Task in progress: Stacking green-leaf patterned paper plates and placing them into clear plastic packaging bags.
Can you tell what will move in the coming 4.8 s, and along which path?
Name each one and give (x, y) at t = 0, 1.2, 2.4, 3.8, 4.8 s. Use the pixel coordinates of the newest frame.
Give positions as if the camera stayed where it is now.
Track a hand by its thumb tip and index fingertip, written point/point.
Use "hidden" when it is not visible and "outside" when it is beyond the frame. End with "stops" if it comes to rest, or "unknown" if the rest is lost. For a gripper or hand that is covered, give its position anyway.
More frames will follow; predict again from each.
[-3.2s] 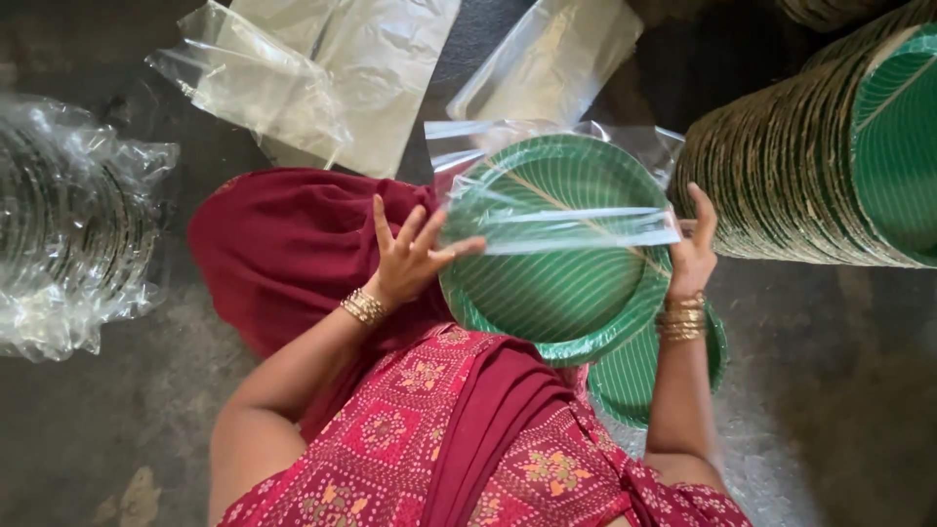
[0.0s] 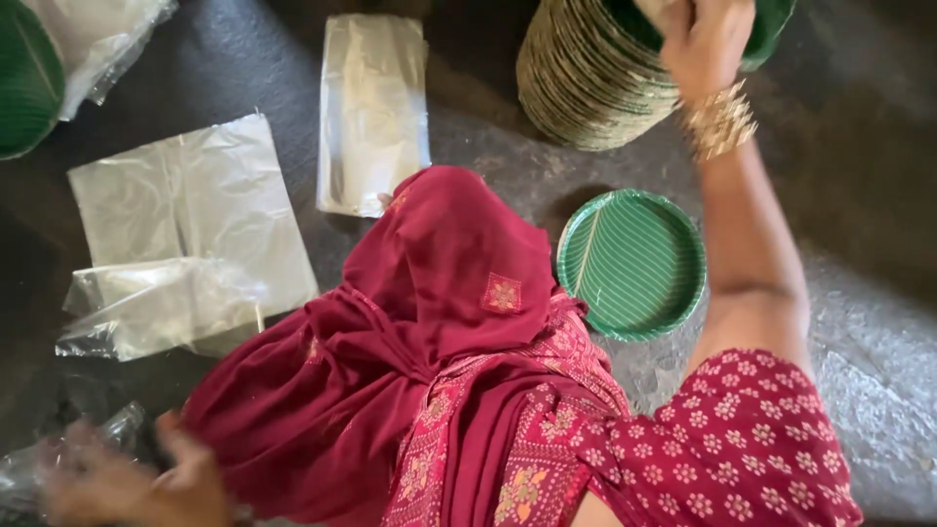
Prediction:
bunch of green leaf plates: hidden (354, 222) (313, 267) (328, 267) (428, 238)
small stack of green leaf plates: (631, 263) (631, 263) (631, 263) (631, 263) (618, 219)
left hand: (159, 433)/(73, 449) (400, 337)/(351, 288) (369, 420)/(326, 310) (290, 365)/(240, 332) (358, 301)/(316, 280)

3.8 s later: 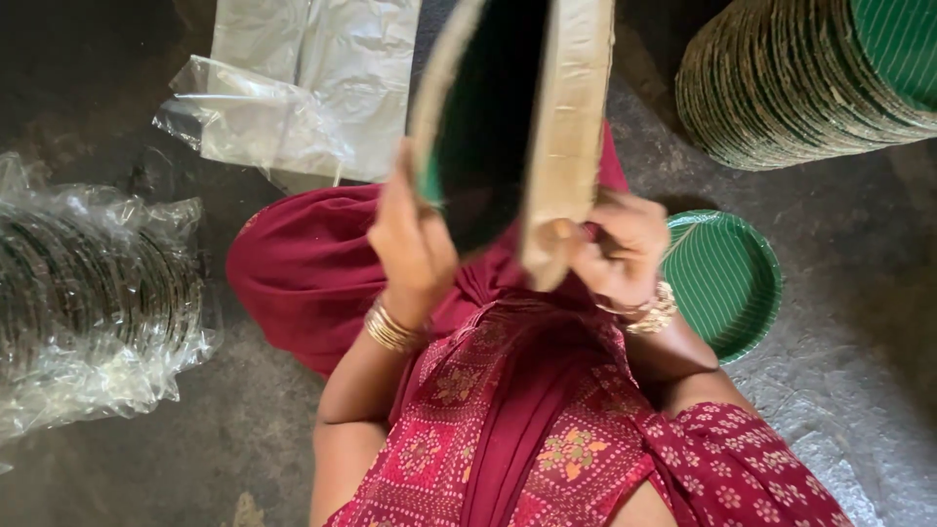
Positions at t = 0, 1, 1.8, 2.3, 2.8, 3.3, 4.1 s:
bunch of green leaf plates: (509, 124) (550, 163) (441, 146) stops
small stack of green leaf plates: (707, 285) (725, 244) hidden hidden hidden hidden hidden
left hand: (412, 203)/(389, 144) (459, 186)/(427, 147) (390, 204)/(365, 165) (384, 212)/(368, 169) stops
right hand: (572, 231)/(568, 210) (670, 303)/(673, 287) (817, 103)/(839, 75) outside (922, 41)/outside outside outside

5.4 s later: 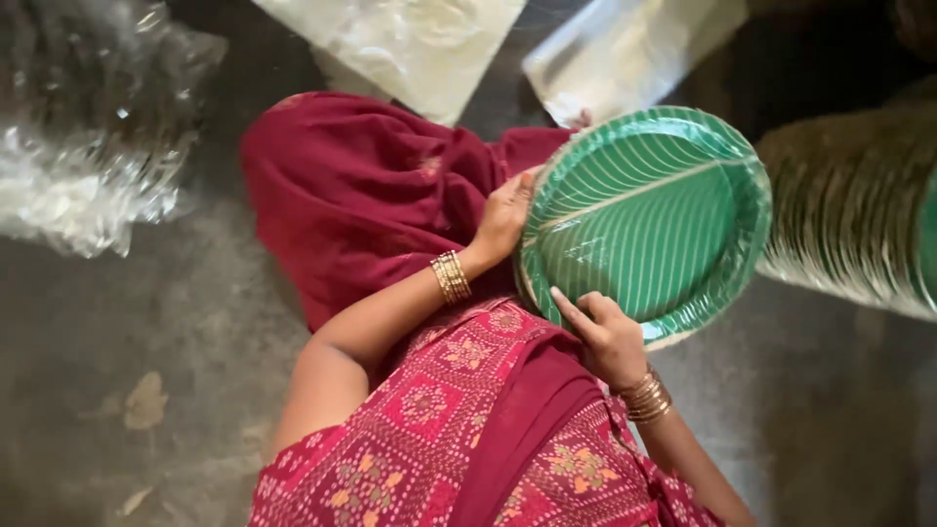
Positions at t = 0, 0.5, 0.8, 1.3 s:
bunch of green leaf plates: (644, 228) (623, 254) (638, 257) (648, 262)
clear plastic bag: (384, 29) (299, 9) outside (569, 125)
left hand: (530, 174)/(550, 168) outside outside (597, 262)/(584, 245)
right hand: (569, 327)/(551, 291) (535, 372)/(522, 304) (560, 351)/(537, 301) (623, 278)/(625, 241)

